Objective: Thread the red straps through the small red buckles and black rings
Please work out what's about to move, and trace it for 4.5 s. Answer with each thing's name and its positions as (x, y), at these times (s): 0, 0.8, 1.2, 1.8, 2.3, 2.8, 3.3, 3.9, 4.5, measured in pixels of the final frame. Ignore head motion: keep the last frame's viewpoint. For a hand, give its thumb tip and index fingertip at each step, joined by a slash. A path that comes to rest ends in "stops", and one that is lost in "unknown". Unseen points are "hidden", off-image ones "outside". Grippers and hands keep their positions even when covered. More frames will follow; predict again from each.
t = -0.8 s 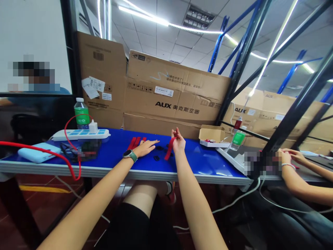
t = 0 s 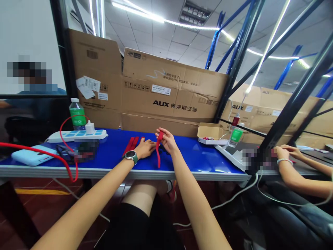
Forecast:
red strap: (158, 147) (147, 144) (140, 146) (140, 143) (140, 143) (140, 143) (148, 144) (155, 145) (151, 144)
left hand: (155, 147)/(159, 148) (140, 144)/(141, 140) (139, 144)/(141, 140) (142, 143)/(144, 139) (142, 146)/(143, 142) (155, 150)/(158, 147) (147, 141)/(147, 143) (151, 148)/(155, 146) (149, 146)/(151, 147)
right hand: (161, 135)/(160, 129) (152, 135)/(149, 134) (148, 138)/(147, 132) (156, 136)/(155, 134) (160, 146)/(162, 142) (152, 148)/(151, 143) (161, 142)/(160, 138) (164, 146)/(165, 145) (165, 146)/(164, 145)

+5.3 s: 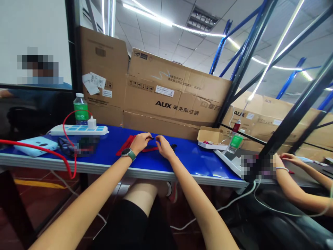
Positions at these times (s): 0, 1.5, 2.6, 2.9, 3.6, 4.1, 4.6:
red strap: (149, 149) (155, 141) (156, 145) (156, 142) (152, 149) stops
right hand: (156, 143)/(154, 139) (157, 143)/(157, 143) (158, 141)/(156, 140) (158, 140)/(158, 141) (160, 140)/(159, 138) (157, 143)/(156, 142) (158, 141)/(160, 142)

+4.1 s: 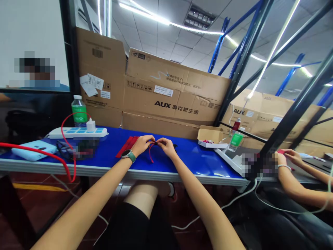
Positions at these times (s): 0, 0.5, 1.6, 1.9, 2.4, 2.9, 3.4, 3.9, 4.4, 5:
red strap: (151, 149) (152, 151) (156, 146) (157, 146) (158, 151) (152, 152) (154, 149) (160, 152) stops
small black buckle: (156, 142) (157, 142) (152, 145) (153, 144) (152, 148) (148, 151) hidden hidden hidden hidden
small black buckle: hidden hidden hidden hidden hidden hidden hidden hidden (174, 149) (171, 136)
left hand: (153, 142)/(154, 143) (155, 143)/(156, 142) (157, 149)/(157, 145) (156, 148)/(155, 144) (153, 145)/(151, 143) (149, 145)/(148, 148) (150, 146)/(150, 149) (154, 148)/(157, 148) (159, 156)/(158, 155) (159, 155)/(159, 154)
right hand: (157, 144)/(156, 143) (158, 142)/(160, 143) (155, 149)/(157, 140) (159, 145)/(158, 140) (165, 143)/(162, 143) (150, 155)/(150, 150) (154, 152)/(154, 151) (177, 148)/(174, 145) (178, 147)/(177, 146) (171, 138)/(173, 138)

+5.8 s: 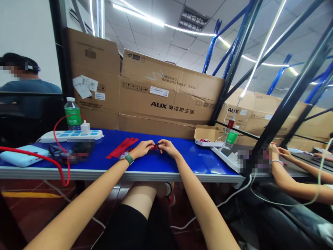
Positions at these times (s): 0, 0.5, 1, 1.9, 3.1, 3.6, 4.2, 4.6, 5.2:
left hand: (153, 146)/(154, 148) (153, 148)/(154, 150) (152, 146)/(153, 143) (152, 149)/(152, 147) (153, 144)/(155, 145) (152, 144)/(152, 143) (150, 142)/(152, 144) (148, 140)/(151, 141) (155, 146)/(154, 143)
right hand: (159, 147)/(159, 144) (157, 148)/(157, 147) (155, 144)/(156, 146) (162, 140)/(164, 141) (154, 145)/(154, 147) (155, 144)/(155, 146) (153, 145)/(154, 141) (153, 147)/(153, 140) (155, 143)/(157, 139)

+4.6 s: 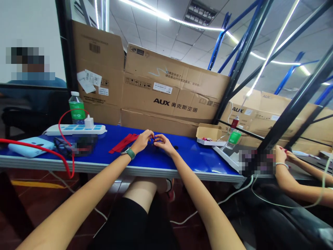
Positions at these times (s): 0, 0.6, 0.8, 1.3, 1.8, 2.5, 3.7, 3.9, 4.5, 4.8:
left hand: (150, 137)/(153, 138) (157, 144)/(156, 140) (157, 144)/(156, 141) (155, 138)/(155, 136) (155, 139)/(154, 137) (155, 140)/(155, 139) (152, 141)/(154, 141) (153, 140)/(155, 141) (151, 138)/(154, 139) (151, 138)/(154, 139)

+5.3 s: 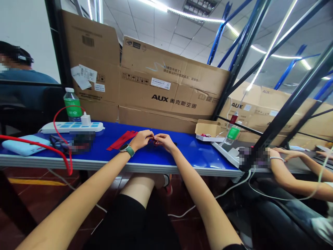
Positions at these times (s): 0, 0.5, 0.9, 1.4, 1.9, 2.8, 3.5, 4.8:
red strap: (155, 142) (155, 141) (155, 142) (151, 141) (149, 137) (149, 137) (153, 141) (150, 134)
red strap: hidden hidden hidden (128, 136) (127, 136) (125, 141) (157, 151) (157, 151)
left hand: (152, 137)/(153, 139) (152, 137)/(153, 139) (149, 140)/(150, 141) (150, 140)/(152, 138) (136, 140)/(138, 136) (141, 138)/(142, 138) (157, 144)/(157, 143) (153, 137)/(152, 133)
right hand: (155, 138)/(155, 138) (156, 138)/(155, 137) (155, 139)/(154, 136) (173, 138)/(169, 136) (165, 139)/(168, 138) (163, 134)/(162, 132) (172, 131)/(169, 129) (158, 138)/(153, 133)

